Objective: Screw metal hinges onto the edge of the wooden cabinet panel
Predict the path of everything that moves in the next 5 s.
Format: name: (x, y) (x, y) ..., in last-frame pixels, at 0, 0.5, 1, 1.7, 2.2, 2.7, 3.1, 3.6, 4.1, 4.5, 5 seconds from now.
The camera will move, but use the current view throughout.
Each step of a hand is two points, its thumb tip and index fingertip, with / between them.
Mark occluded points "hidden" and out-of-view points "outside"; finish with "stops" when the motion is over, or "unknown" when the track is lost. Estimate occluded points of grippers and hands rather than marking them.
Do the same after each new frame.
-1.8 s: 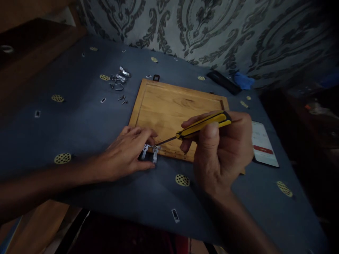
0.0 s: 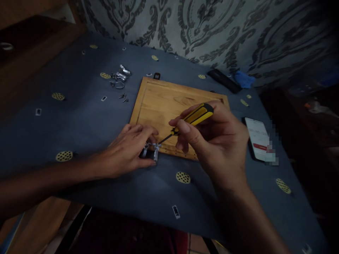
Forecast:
yellow and black screwdriver: (185, 123) (182, 125) (180, 126) (192, 124) (188, 125) (192, 124) (188, 126) (170, 123) (175, 123) (178, 123) (184, 122)
right hand: (171, 119)/(180, 120) (156, 129)/(174, 129) (160, 132)/(173, 131) (181, 121)/(184, 117) (174, 121)/(179, 119) (179, 120)/(183, 120) (173, 124)/(179, 127) (155, 130)/(158, 128) (163, 128)/(165, 122) (167, 127)/(167, 112) (175, 116)/(180, 121)

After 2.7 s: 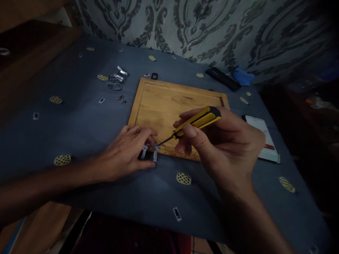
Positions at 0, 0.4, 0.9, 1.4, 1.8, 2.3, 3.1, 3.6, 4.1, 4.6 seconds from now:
yellow and black screwdriver: (189, 125) (185, 127) (166, 124) (172, 124) (175, 124) (181, 123) (179, 124) (178, 127) stops
right hand: (176, 121)/(180, 121) (169, 126)/(176, 128) (151, 132)/(155, 129) (159, 130)/(162, 123) (163, 129)/(163, 113) (171, 117)/(177, 121) (162, 127)/(173, 127) (161, 132)/(174, 131) (160, 131)/(174, 130) (156, 133)/(177, 131)

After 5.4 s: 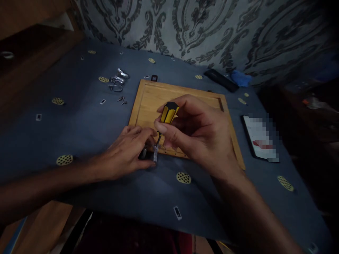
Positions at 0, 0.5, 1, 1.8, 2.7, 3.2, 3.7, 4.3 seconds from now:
yellow and black screwdriver: (165, 121) (185, 120) (183, 121) (179, 127) (181, 128) (180, 130) (193, 123) (182, 126)
right hand: (146, 127)/(161, 118) (162, 117)/(189, 123) (161, 122)/(187, 127) (159, 134)/(179, 125) (160, 133)/(176, 131) (161, 134)/(174, 130) (170, 120)/(193, 127) (161, 128)/(180, 127)

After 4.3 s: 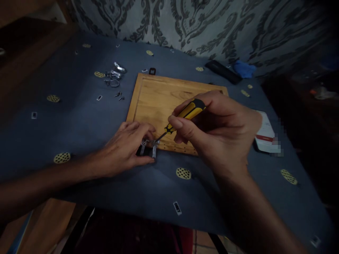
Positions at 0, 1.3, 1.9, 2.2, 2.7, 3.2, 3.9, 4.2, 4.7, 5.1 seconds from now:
yellow and black screwdriver: (180, 119) (181, 120) (179, 121) (178, 121) (177, 123) (177, 122) (179, 122) (179, 124) (178, 125) (201, 118)
right hand: (156, 121)/(178, 120) (153, 122)/(183, 122) (152, 132)/(179, 126) (158, 132)/(168, 125) (159, 133)/(165, 125) (153, 133)/(165, 122) (154, 127)/(165, 120) (157, 126)/(169, 126) (156, 125)/(177, 132) (183, 102)/(198, 119)

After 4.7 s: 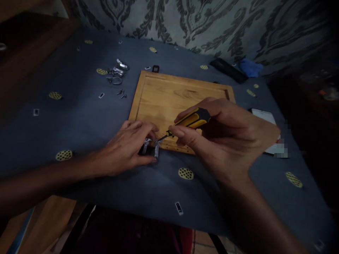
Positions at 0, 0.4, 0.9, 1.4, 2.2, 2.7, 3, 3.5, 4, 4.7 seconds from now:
yellow and black screwdriver: (184, 125) (211, 117) (192, 122) (185, 126) (183, 123) (182, 127) (182, 125) (187, 127) (196, 120) (184, 126)
right hand: (160, 125)/(183, 132) (192, 100)/(207, 118) (170, 119)/(192, 126) (159, 132)/(176, 123) (163, 134)/(177, 116) (162, 137)/(177, 125) (165, 134)/(173, 123) (161, 132)/(191, 127) (168, 123)/(202, 121) (159, 136)/(184, 129)

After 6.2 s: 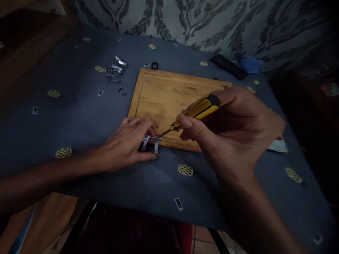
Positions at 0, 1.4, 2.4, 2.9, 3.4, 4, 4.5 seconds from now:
yellow and black screwdriver: (188, 117) (180, 119) (181, 122) (181, 121) (184, 123) (182, 120) (187, 118)
right hand: (161, 124)/(195, 120) (162, 127)/(168, 115) (158, 128)/(175, 124) (158, 130)/(178, 126) (157, 125)/(191, 131) (161, 124)/(179, 125) (165, 116)/(189, 126)

